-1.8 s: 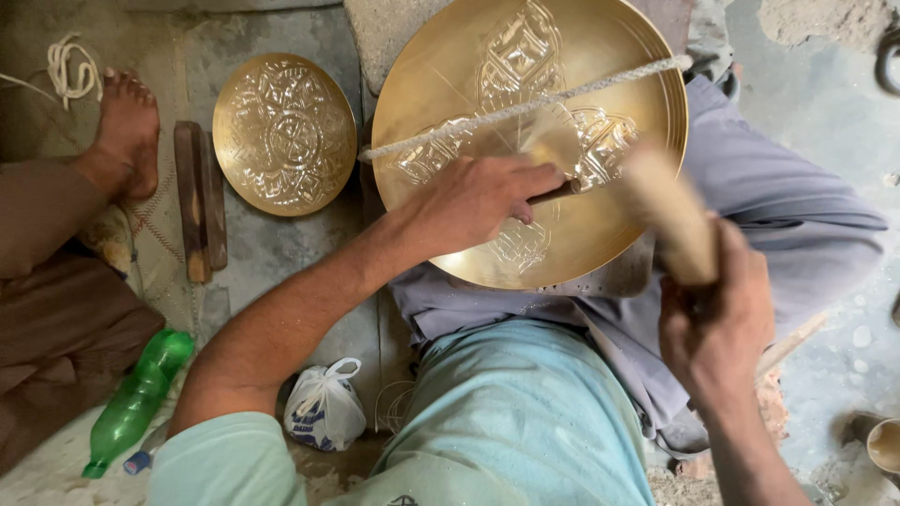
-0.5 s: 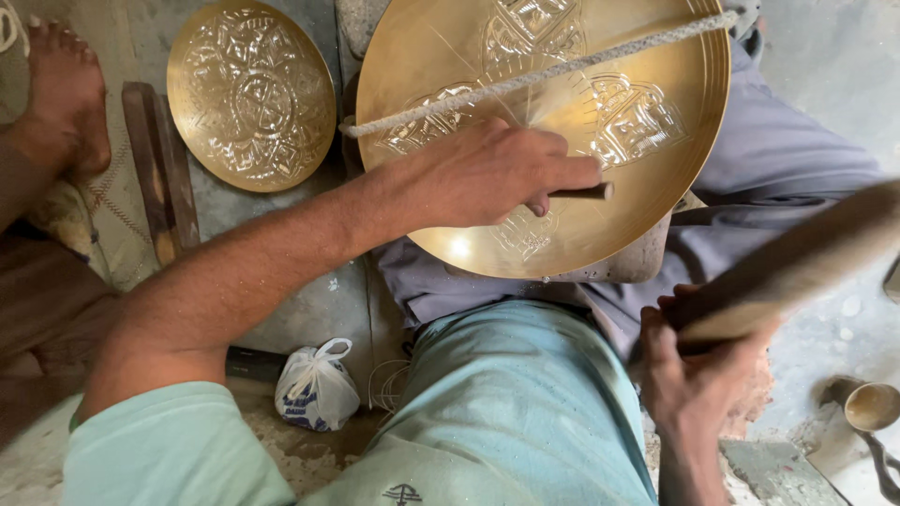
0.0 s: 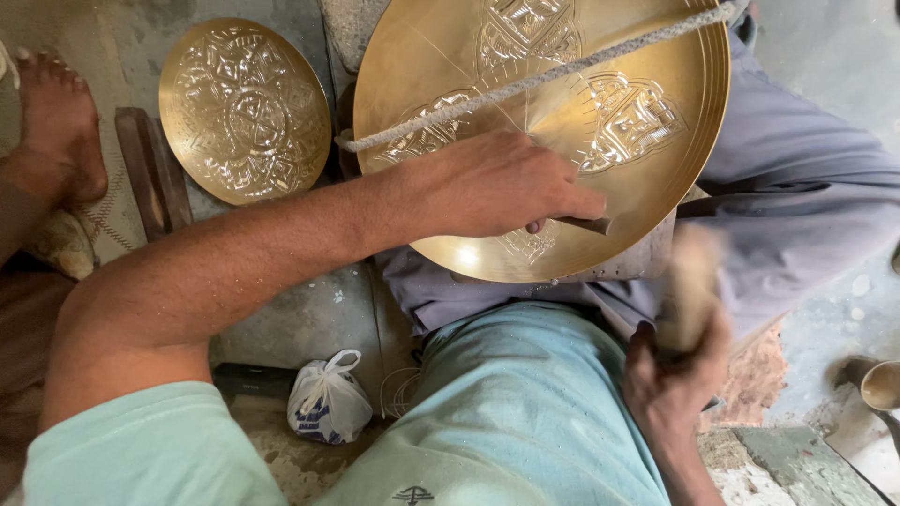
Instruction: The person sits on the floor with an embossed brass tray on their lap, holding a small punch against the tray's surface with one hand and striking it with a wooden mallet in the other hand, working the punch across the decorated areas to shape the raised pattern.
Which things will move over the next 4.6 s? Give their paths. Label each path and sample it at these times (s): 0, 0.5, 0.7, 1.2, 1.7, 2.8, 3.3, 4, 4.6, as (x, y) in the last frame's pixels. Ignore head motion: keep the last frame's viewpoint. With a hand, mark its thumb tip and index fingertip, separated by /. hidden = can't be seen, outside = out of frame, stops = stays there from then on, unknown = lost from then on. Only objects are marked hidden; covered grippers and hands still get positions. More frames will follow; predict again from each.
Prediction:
wooden block mallet: (686, 302) (804, 273) (760, 247) (743, 209) (668, 126) (658, 71) (721, 202) (816, 261) (792, 177)
small metal punch: (574, 221) (567, 168) (580, 174) (577, 167) (509, 167) (497, 164) (586, 179) (600, 183) (499, 145)
left hand: (558, 206)/(586, 212) (560, 193)/(594, 137) (564, 201)/(608, 144) (550, 179)/(592, 138) (528, 177)/(506, 141) (525, 178)/(502, 152) (541, 180)/(607, 161) (568, 175)/(620, 169) (533, 170)/(507, 135)
right hand: (643, 332)/(693, 298) (701, 297)/(766, 285) (724, 294)/(774, 267) (746, 233)/(791, 184) (783, 147)/(752, 80) (736, 122)/(718, 70) (749, 250)/(769, 204) (701, 283)/(764, 247) (761, 254)/(802, 211)

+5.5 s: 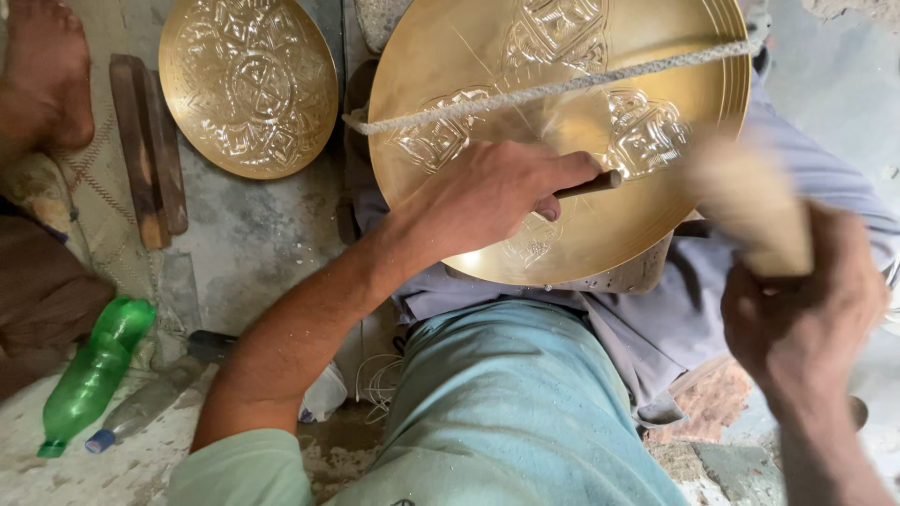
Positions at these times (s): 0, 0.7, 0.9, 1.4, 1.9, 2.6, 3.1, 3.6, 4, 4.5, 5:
wooden block mallet: (759, 214) (769, 206) (806, 256) (673, 152) (614, 148) (737, 95) (698, 263) (759, 211) (693, 169) (650, 160) (771, 128)
small metal punch: (582, 186) (563, 163) (572, 167) (532, 167) (521, 169) (504, 171) (581, 208) (549, 165) (539, 164) (504, 174) (531, 162)
left hand: (547, 187)/(589, 173) (557, 193)/(568, 149) (553, 189)/(578, 152) (545, 188)/(538, 153) (517, 186)/(496, 174) (526, 192)/(504, 158) (549, 204)/(590, 195) (548, 200)/(554, 148) (536, 196)/(536, 151) (527, 183)/(505, 154) (536, 190)/(534, 148)
right hand: (752, 263)/(789, 218) (740, 269)/(799, 227) (740, 264)/(802, 215) (770, 188)/(775, 110) (689, 162)/(685, 113) (784, 180)/(744, 109) (699, 309)/(727, 277) (734, 273)/(783, 236) (735, 219)/(756, 160) (742, 194)/(727, 138) (718, 205)/(758, 153)

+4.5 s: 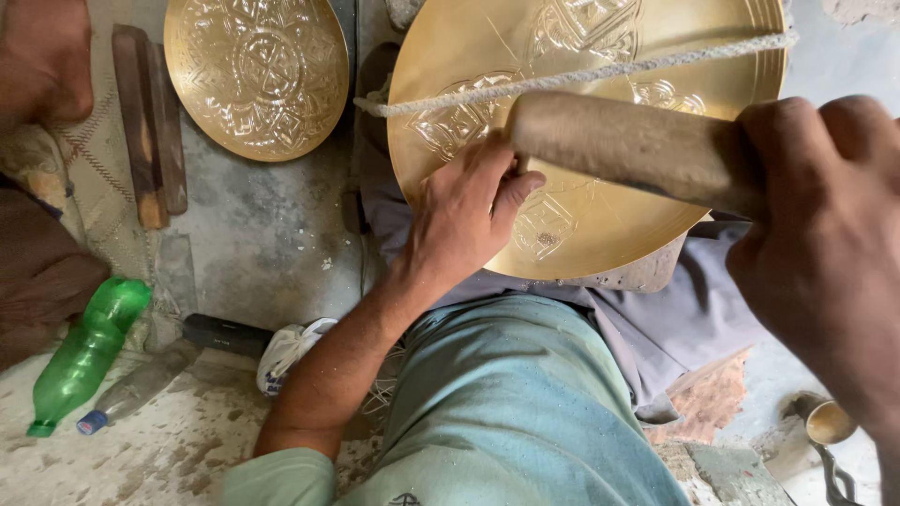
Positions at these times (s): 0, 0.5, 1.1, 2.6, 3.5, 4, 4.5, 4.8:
wooden block mallet: (675, 155) (807, 125) (764, 268) (857, 210) (695, 98) (602, 2) (571, 97) (550, 96)
small metal punch: (520, 164) (550, 153) (454, 156) (609, 169) (506, 151) (474, 157) (487, 143) (496, 134)
left hand: (544, 174)/(523, 143) (553, 182)/(554, 138) (490, 169)/(461, 165) (564, 173)/(601, 154) (524, 159)/(505, 141) (511, 157)/(479, 157) (514, 157)/(488, 148) (516, 154)/(489, 151)
right hand: (768, 193)/(759, 134) (745, 203)/(791, 150) (711, 313)/(742, 289) (736, 261)/(815, 208) (797, 110)/(748, 35) (724, 79)/outside (661, 57)/outside (680, 78)/outside

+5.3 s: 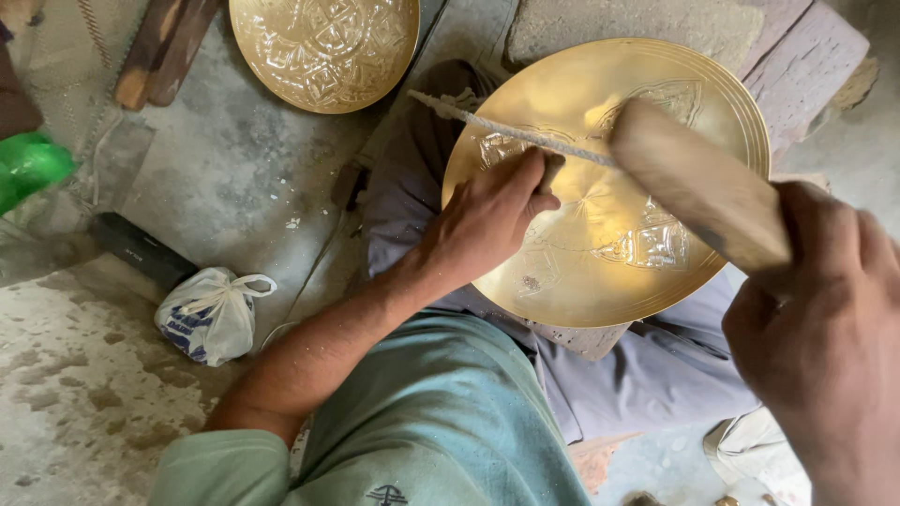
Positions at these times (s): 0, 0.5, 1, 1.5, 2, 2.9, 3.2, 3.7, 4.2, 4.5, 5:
wooden block mallet: (714, 197) (786, 209) (693, 223) (706, 253) (677, 253) (633, 211) (627, 187) (676, 188) (767, 198) (751, 211) (729, 275)
small metal punch: (547, 173) (571, 189) (553, 185) (584, 213) (533, 189) (531, 217) (531, 226) (541, 226) (562, 223) (577, 225) (600, 241)
left hand: (555, 202)/(543, 168) (555, 209)/(571, 178) (555, 211)/(552, 176) (543, 213)/(592, 200) (548, 212)/(542, 176) (556, 240)/(536, 229) (563, 238)/(535, 234) (567, 243)/(547, 228) (578, 249)/(567, 224) (585, 255)/(574, 228) (592, 269)/(598, 233)
right hand: (778, 263)/(781, 191) (741, 262)/(803, 200) (768, 292)/(753, 228) (720, 308)/(750, 261) (736, 314)/(741, 251) (701, 219)/(712, 186) (723, 230)/(725, 167) (749, 230)/(754, 170) (789, 240)/(778, 213) (816, 283)/(804, 251) (790, 322)/(791, 307)

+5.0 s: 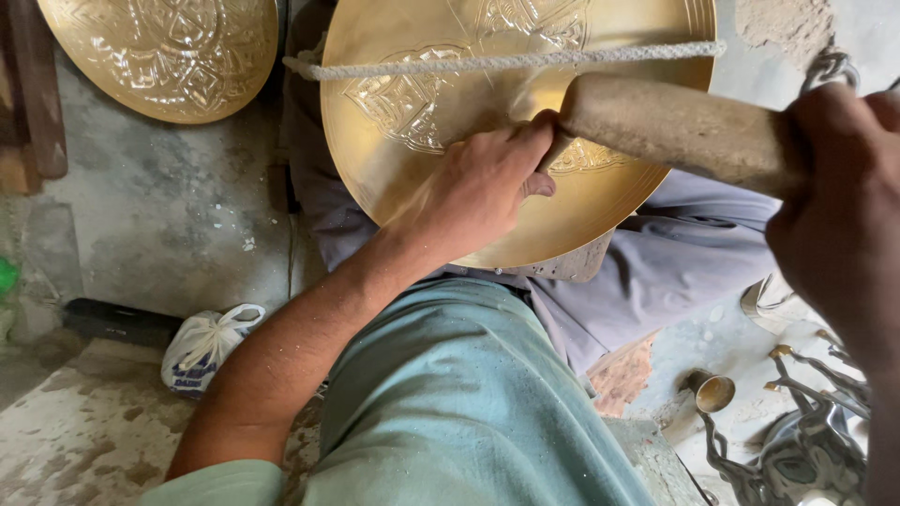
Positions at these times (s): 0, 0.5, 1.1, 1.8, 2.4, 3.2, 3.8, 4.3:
wooden block mallet: (710, 136) (699, 230) (866, 199) (708, 275) (705, 251) (690, 125) (668, 283) (724, 307)
small metal punch: (553, 152) (580, 139) (566, 140) (583, 192) (480, 122) (511, 144) (588, 219) (581, 178)
left hand: (555, 186)/(548, 144) (561, 152)/(581, 127) (562, 180)/(572, 128) (546, 190)/(603, 183) (515, 140)/(490, 112) (536, 167)/(513, 144) (554, 194)/(574, 198) (542, 189)/(603, 167)
right hand: (795, 165)/(791, 148) (699, 283)/(719, 251) (712, 274)/(794, 231) (634, 316)/(704, 288) (663, 288)/(712, 270) (774, 157)/(754, 55) (638, 313)/(678, 278) (671, 300)/(761, 277)

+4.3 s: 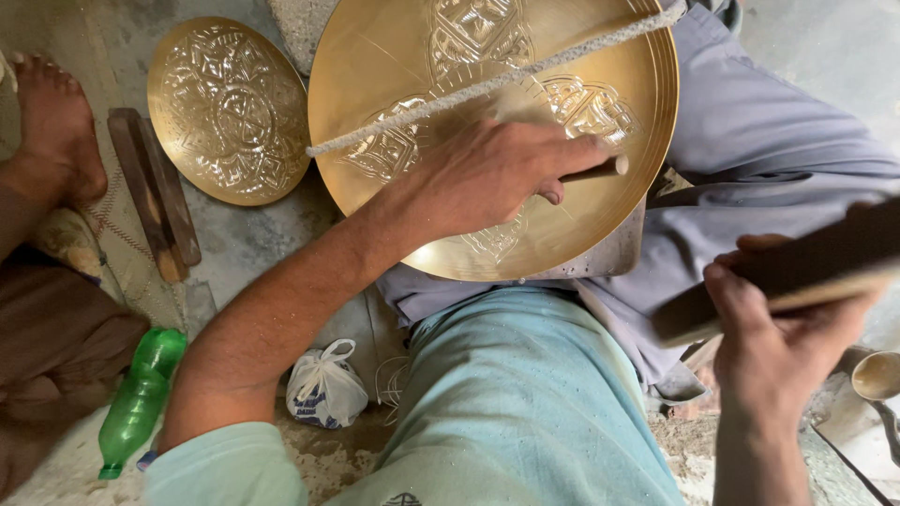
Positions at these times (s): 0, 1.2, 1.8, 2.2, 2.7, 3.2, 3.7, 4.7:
wooden block mallet: (795, 274) (824, 272) (717, 182) (687, 100) (713, 48) (651, 100) (744, 223) (781, 134)
small metal punch: (589, 170) (587, 151) (602, 178) (493, 135) (452, 184) (511, 164) (601, 201) (581, 157)
left hand: (554, 190)/(608, 155) (565, 177)/(593, 131) (563, 177)/(609, 162) (521, 156)/(498, 137) (492, 184)/(470, 181) (531, 179)/(511, 154) (560, 194)/(580, 190) (545, 172)/(573, 151)
right hand: (723, 276)/(839, 231) (766, 260)/(822, 230) (728, 222)/(752, 182) (767, 142)/(727, 70) (684, 84)/(639, 28) (753, 111)/(736, 59) (715, 269)/(736, 238) (710, 201)/(752, 158)

